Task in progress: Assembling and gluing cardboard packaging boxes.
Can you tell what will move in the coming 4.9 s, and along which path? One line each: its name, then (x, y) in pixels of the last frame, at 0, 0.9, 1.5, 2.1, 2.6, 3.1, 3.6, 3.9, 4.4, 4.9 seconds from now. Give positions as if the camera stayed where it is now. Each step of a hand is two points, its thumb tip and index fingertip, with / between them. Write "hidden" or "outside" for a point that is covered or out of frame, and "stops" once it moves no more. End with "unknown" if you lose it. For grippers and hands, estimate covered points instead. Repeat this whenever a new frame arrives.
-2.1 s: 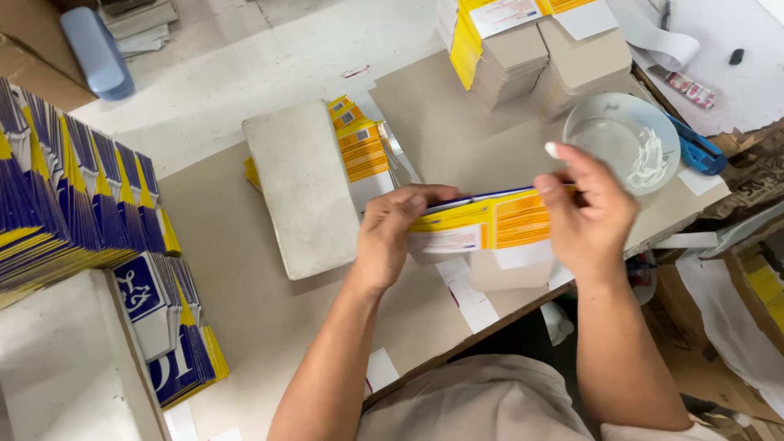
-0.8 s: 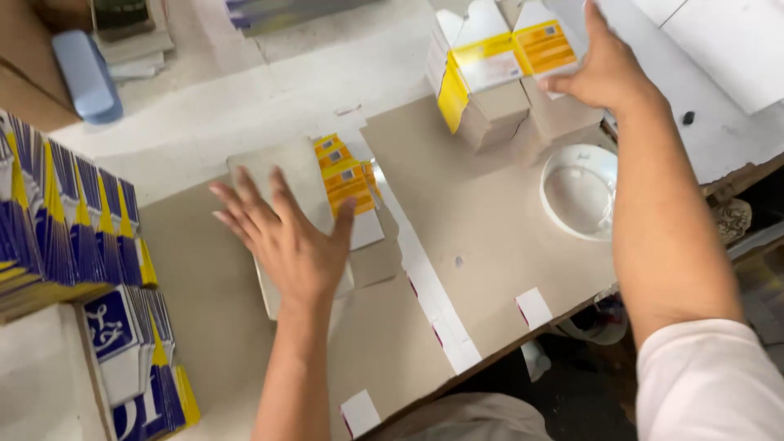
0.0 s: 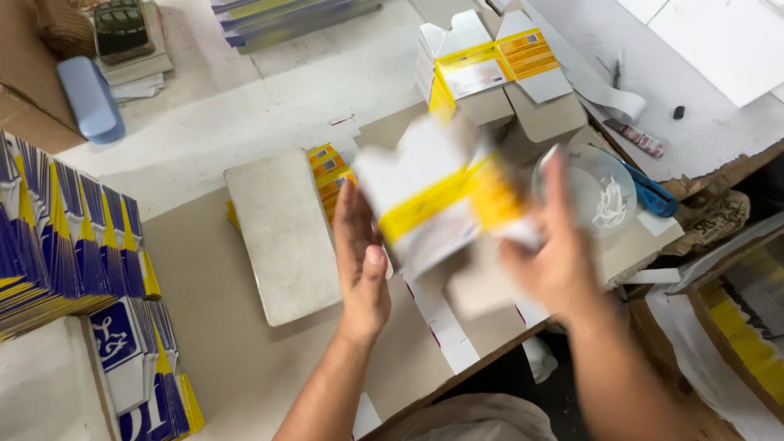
yellow and white carton: (456, 211) (464, 281) (468, 277) (467, 275) (460, 283) (463, 283) (464, 271) (461, 269) (465, 270) (424, 216)
left hand: (378, 242)/(345, 186) (430, 254)/(423, 234) (420, 237)/(427, 244) (417, 241)/(427, 234) (413, 248)/(418, 233) (417, 250)/(425, 226) (408, 242)/(413, 213) (413, 229)/(421, 218) (402, 246)/(421, 221) (344, 225)/(244, 186)
right hand: (510, 241)/(563, 159) (589, 231)/(628, 189) (600, 251)/(617, 197) (610, 242)/(618, 213) (501, 253)/(493, 228) (511, 253)/(498, 232) (494, 248)/(483, 220) (502, 240)/(531, 199) (509, 231)/(536, 187) (471, 175)/(502, 122)

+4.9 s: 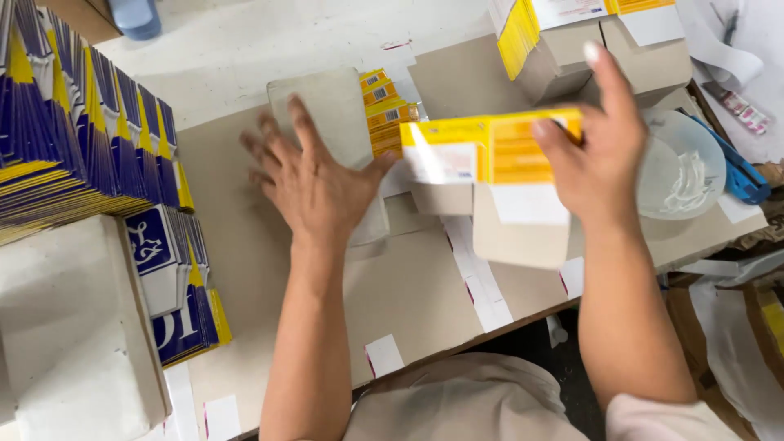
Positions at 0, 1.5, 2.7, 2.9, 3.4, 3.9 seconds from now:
yellow and white carton: (488, 159) (399, 132) stops
white glue jug with red label: (556, 331) (556, 331) (556, 331) (556, 331) (539, 345) (524, 358)
small white jug cap: hidden hidden (598, 328) (598, 328) (579, 343) (563, 356)
right hand: (546, 120)/(601, 57) (686, 280)/(711, 249) (570, 312)/(587, 290) (541, 347)/(545, 339) (524, 354)/(523, 351) (528, 368)/(527, 379)

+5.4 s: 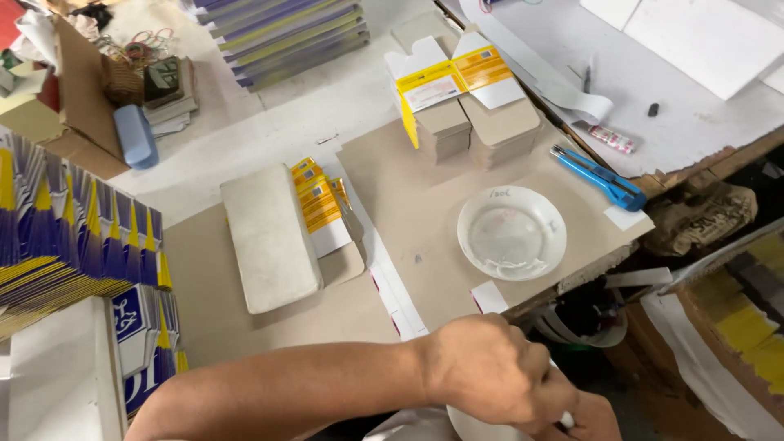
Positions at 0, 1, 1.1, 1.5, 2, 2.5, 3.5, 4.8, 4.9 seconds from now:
white glue bowl: (511, 233) (511, 233) (511, 233) (511, 233) (511, 233) (521, 224) (521, 237) (548, 253) (548, 252)
white glue jug with red label: (496, 419) (521, 377) (522, 371) (537, 381) (527, 391) (705, 332) (698, 328) (688, 299) (692, 298)
small white jug cap: hidden hidden hidden (544, 368) (421, 257) stops
left hand: (552, 425)/(537, 390) (539, 423)/(516, 373) (529, 424)/(535, 387) (550, 407)/(503, 357) (431, 267)/(411, 244) (478, 226)/(460, 228) (370, 185)/(395, 210) (487, 247)/(484, 246) (483, 239)/(485, 236)
right hand: (528, 412)/(526, 397) (522, 417)/(523, 391) (526, 419)/(529, 398) (516, 420)/(525, 406) (595, 404)/(586, 401) (655, 302)/(683, 303) (609, 272)/(651, 269) (579, 264)/(623, 268) (577, 265)/(620, 265)

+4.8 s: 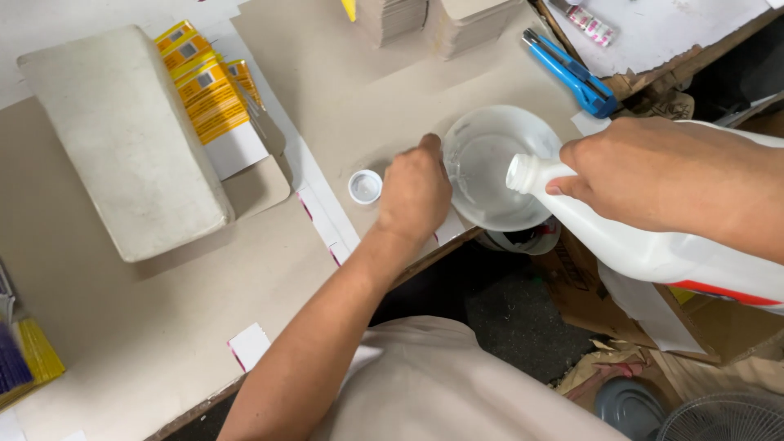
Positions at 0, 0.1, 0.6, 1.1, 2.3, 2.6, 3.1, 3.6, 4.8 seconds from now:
white glue jug with red label: (680, 233) (684, 232) (687, 218) (682, 213) (665, 248) (659, 261) stops
small white jug cap: (365, 186) (365, 186) (365, 186) (365, 186) (365, 186) (365, 186) (411, 180) (455, 158) (476, 169)
left hand: (437, 158)/(433, 156) (433, 148)/(434, 143) (475, 247)/(464, 243) (473, 255)/(458, 254) (461, 252)/(448, 246) (392, 214)/(356, 149) (407, 193)/(398, 146) (456, 160)/(457, 145) (466, 187)/(460, 137)
right hand: (553, 185)/(595, 190) (552, 187)/(593, 186) (544, 181)/(585, 180) (540, 172)/(580, 166) (561, 157)/(601, 159) (569, 156)/(612, 158) (574, 149)/(617, 163) (573, 149)/(615, 164) (578, 152)/(627, 170)

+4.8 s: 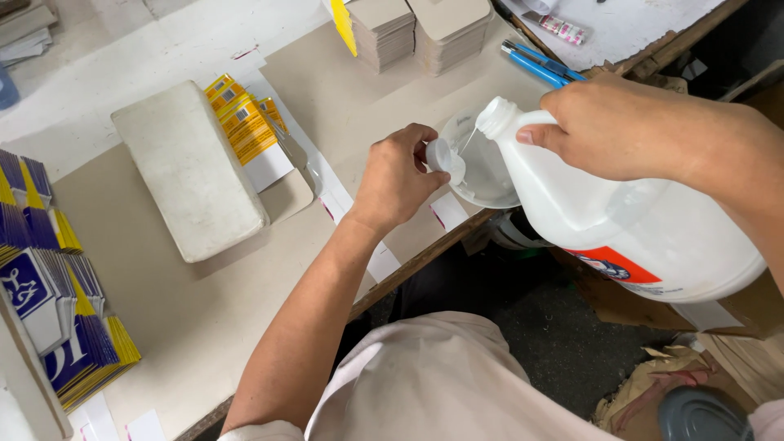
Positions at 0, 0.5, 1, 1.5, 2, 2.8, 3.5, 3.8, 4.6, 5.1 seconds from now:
white glue bowl: (485, 159) (485, 159) (485, 159) (485, 159) (485, 159) (485, 159) (538, 74) stops
white glue jug with red label: (631, 214) (635, 216) (626, 276) (626, 335) (589, 268) hidden hidden (463, 279) hidden hidden
small white jug cap: (439, 156) (473, 149) (500, 192) (596, 268) (576, 270) hidden hidden hidden hidden hidden
left hand: (447, 180)/(435, 139) (478, 175)/(470, 140) (515, 208)/(497, 190) (598, 300)/(628, 246) (606, 286)/(575, 252) (522, 283)/(514, 263) (440, 107)/(430, 109) (420, 126)/(403, 127) (213, 128)/(235, 103) (251, 95)/(271, 84)
right hand: (530, 132)/(580, 142) (526, 138)/(572, 146) (545, 222)/(578, 223) (610, 320)/(616, 315) (584, 298)/(585, 293) (493, 304)/(494, 295) (471, 324)/(478, 332) (471, 292)/(477, 303) (262, 194)/(211, 122) (287, 183)/(251, 107)

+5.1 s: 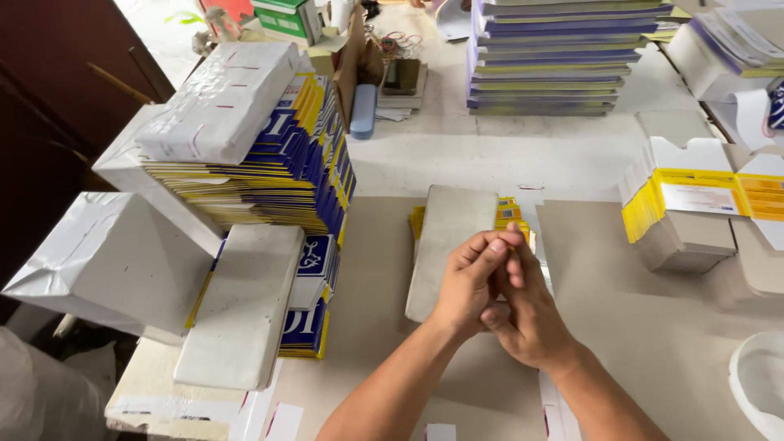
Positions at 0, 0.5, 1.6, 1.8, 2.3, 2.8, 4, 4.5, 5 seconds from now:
yellow and white carton: (737, 198) (737, 198) (737, 198) (737, 198) (737, 198) (737, 198) (737, 198) (730, 194) (756, 180)
left hand: (500, 240)/(516, 240) (495, 233)/(523, 231) (513, 248)/(524, 227) (503, 245)/(515, 239) (501, 241)/(526, 244) (496, 242)/(504, 239) (489, 241)/(508, 275) (541, 273)/(520, 292) (552, 286)/(528, 292)
right hand: (488, 311)/(496, 248) (493, 308)/(504, 238) (512, 289)/(510, 234) (507, 291)/(504, 240) (498, 294)/(501, 236) (495, 280)/(498, 251) (508, 276)/(510, 252) (738, 234)/outside outside

